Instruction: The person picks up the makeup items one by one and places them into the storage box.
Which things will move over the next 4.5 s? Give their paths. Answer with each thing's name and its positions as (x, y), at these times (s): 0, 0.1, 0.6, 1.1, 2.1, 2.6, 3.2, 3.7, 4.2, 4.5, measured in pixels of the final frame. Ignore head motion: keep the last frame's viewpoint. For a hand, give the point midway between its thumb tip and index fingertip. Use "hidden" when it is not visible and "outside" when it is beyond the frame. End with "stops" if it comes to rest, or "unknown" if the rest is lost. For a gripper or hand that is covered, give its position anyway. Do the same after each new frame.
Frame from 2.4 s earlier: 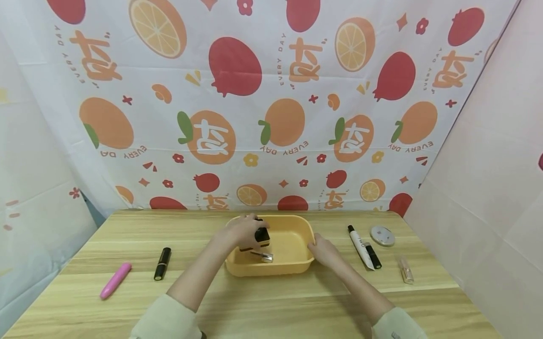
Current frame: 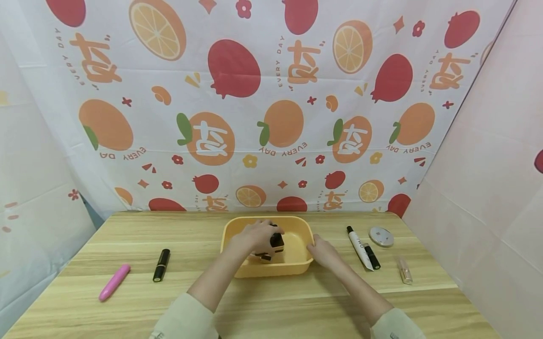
black square compact: (274, 242) (275, 242) (278, 242) (282, 243) (286, 246) (287, 246) (287, 247) (290, 247) stops
left hand: (265, 246) (265, 246) (269, 248) (274, 248) (277, 250) (277, 251) (279, 253) stops

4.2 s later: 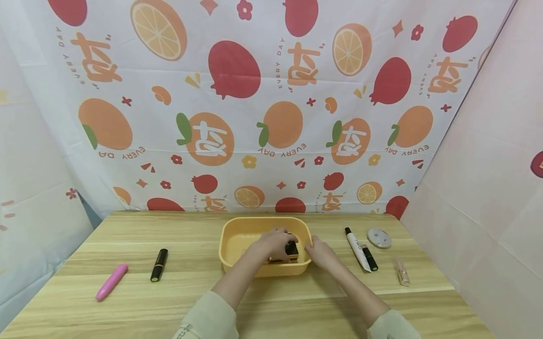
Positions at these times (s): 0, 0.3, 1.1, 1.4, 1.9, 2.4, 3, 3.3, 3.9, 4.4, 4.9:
left hand: (280, 254) (281, 254) (281, 251) (279, 251) (276, 249) (271, 247) (265, 246) (261, 246) (251, 246) (242, 244) (236, 245)

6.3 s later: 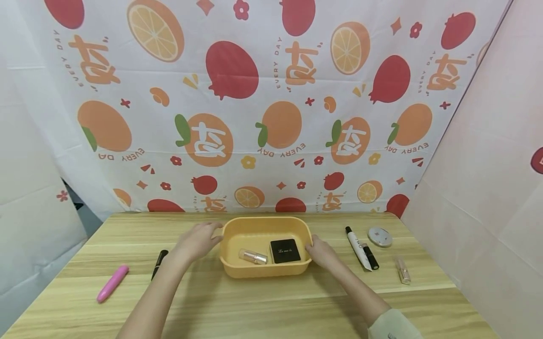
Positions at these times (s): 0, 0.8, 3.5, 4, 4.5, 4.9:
black makeup tube with gold band: (159, 265) hidden hidden hidden (177, 243) (183, 239)
left hand: (208, 234) (184, 240) unknown

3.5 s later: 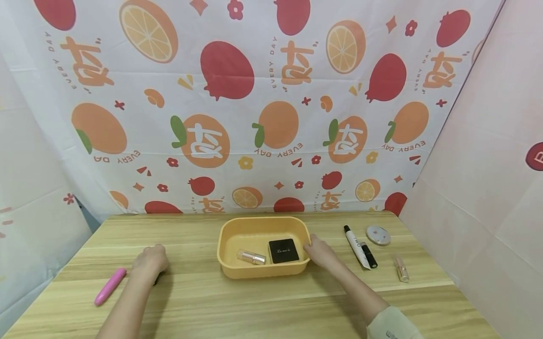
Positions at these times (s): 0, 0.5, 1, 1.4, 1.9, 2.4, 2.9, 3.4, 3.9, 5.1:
black makeup tube with gold band: hidden hidden (174, 245) (181, 241) (188, 240) (194, 238) (200, 235) (205, 236) (209, 238) (215, 239)

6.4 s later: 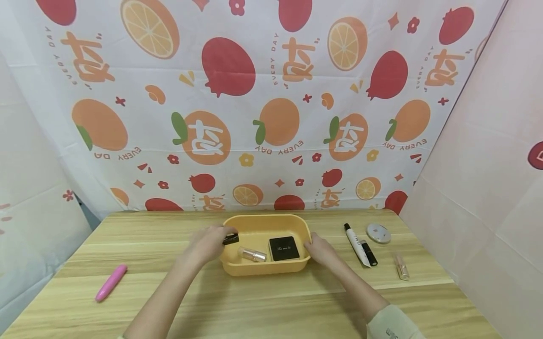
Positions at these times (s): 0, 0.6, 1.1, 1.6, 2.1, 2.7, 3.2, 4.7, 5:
black makeup tube with gold band: (228, 239) (236, 241) (241, 246) (243, 247) (246, 259) (241, 261) hidden hidden hidden
left hand: (213, 240) (221, 243) (227, 247) (230, 251) (233, 250) (228, 247) (224, 246) (210, 244) (203, 242)

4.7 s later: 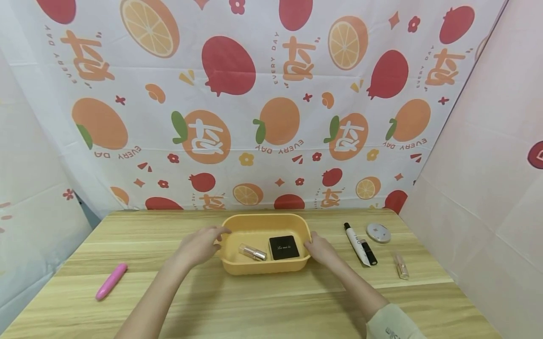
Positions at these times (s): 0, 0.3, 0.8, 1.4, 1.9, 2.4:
left hand: (210, 243) (203, 241) (188, 243) (172, 248) (160, 250) (149, 253)

